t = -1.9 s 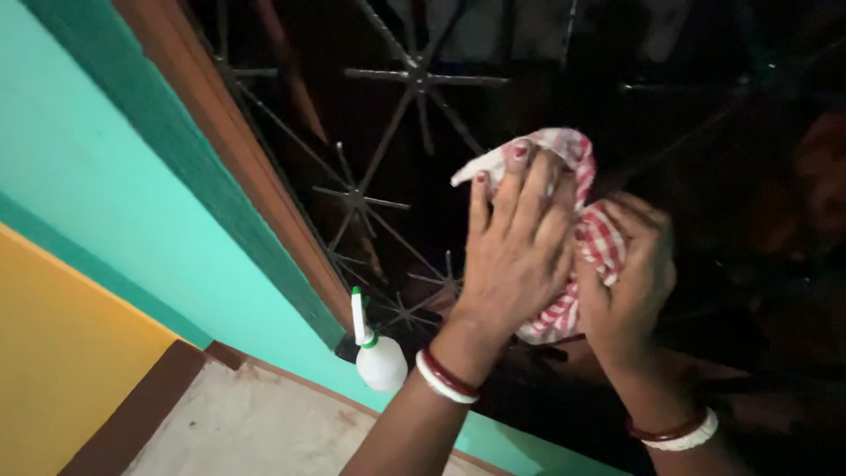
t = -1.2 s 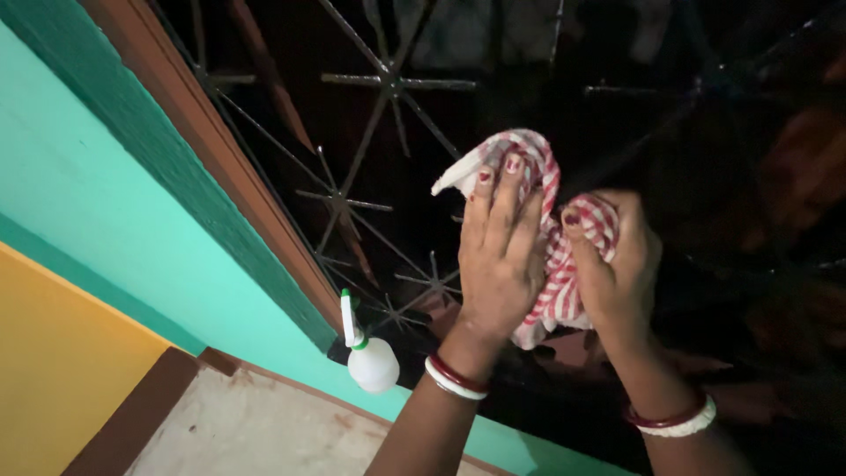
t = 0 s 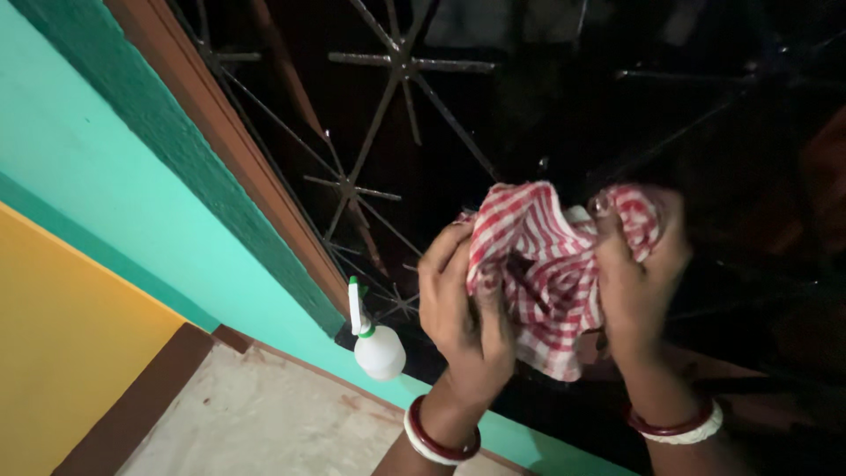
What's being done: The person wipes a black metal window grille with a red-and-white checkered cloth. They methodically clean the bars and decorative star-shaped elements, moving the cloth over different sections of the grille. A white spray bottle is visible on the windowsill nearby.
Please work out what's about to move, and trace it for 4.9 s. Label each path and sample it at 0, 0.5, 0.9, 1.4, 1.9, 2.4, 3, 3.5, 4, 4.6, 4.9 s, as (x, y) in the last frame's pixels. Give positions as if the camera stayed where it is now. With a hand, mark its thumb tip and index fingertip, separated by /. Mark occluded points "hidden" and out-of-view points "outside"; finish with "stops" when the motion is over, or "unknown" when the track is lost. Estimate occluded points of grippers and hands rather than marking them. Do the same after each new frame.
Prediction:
red-and-white checkered cloth: (553, 264) (559, 289) (529, 301) (522, 281) (527, 281) (516, 323) (470, 279) (486, 298) (507, 315) (459, 316) (452, 290)
left hand: (485, 265)/(478, 229) (523, 336)/(523, 302) (465, 281)/(453, 249) (493, 269)/(484, 225) (506, 265)/(503, 215) (477, 329)/(484, 293) (465, 284)/(439, 252) (476, 298)/(443, 259) (497, 339)/(476, 301) (461, 348)/(442, 315) (462, 302)/(431, 268)
right hand: (605, 219)/(615, 206) (555, 285)/(571, 264) (542, 287)/(558, 280) (518, 303)/(507, 288) (528, 296)/(521, 285) (526, 388)/(513, 374) (490, 300)/(490, 267) (495, 265)/(497, 254) (520, 289)/(514, 263) (480, 315)/(476, 288) (463, 300)/(470, 277)

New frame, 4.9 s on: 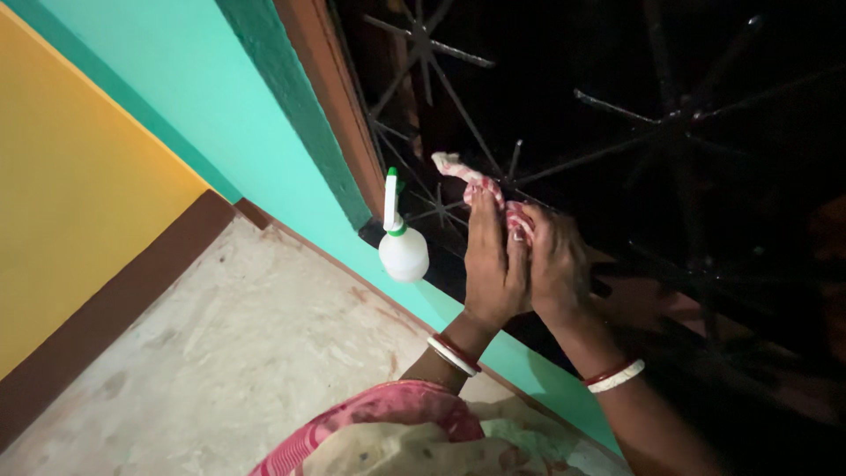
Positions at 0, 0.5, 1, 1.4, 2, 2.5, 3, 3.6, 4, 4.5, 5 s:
red-and-white checkered cloth: (505, 214) (509, 251) (540, 254) (549, 304) (554, 302) (542, 293) (547, 302) (568, 338) (567, 305) (558, 327) (560, 303)
left hand: (515, 230)/(486, 185) (528, 283)/(525, 249) (545, 299)/(536, 257) (567, 346)/(544, 270) (556, 339)/(539, 266) (536, 317)/(535, 268) (542, 326)/(547, 292) (564, 320)/(580, 240) (561, 318)/(571, 263) (552, 324)/(552, 269) (546, 320)/(559, 264)
right hand: (514, 228)/(528, 204) (528, 277)/(531, 253) (545, 286)/(537, 264) (576, 343)/(572, 323) (567, 297)/(586, 272) (561, 324)/(556, 299) (567, 338)/(560, 309) (582, 331)/(583, 303) (584, 285)/(584, 265) (569, 290)/(569, 223) (563, 306)/(568, 287)

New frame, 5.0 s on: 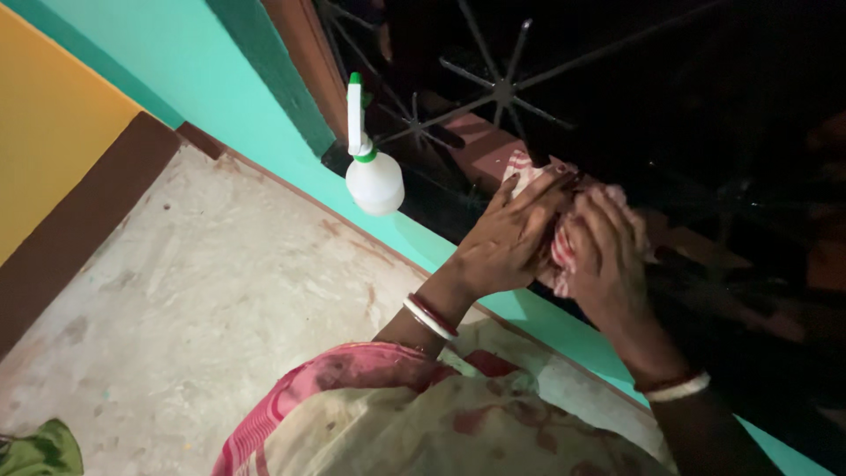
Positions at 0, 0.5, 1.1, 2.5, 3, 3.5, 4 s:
red-and-white checkered cloth: (563, 231) (571, 243) (563, 237) (538, 243) (538, 251) (518, 297) (563, 252)
left hand: (547, 251)/(565, 187) (547, 257)/(561, 213) (551, 247)/(562, 206) (518, 249)/(529, 194) (506, 217)/(488, 199) (467, 258)/(476, 245) (560, 220)/(558, 179)
right hand: (566, 235)/(574, 213) (584, 229)/(606, 205) (575, 226)/(588, 211) (553, 228)/(567, 221) (582, 270)/(585, 232) (575, 281)/(570, 242) (570, 215)/(591, 189)

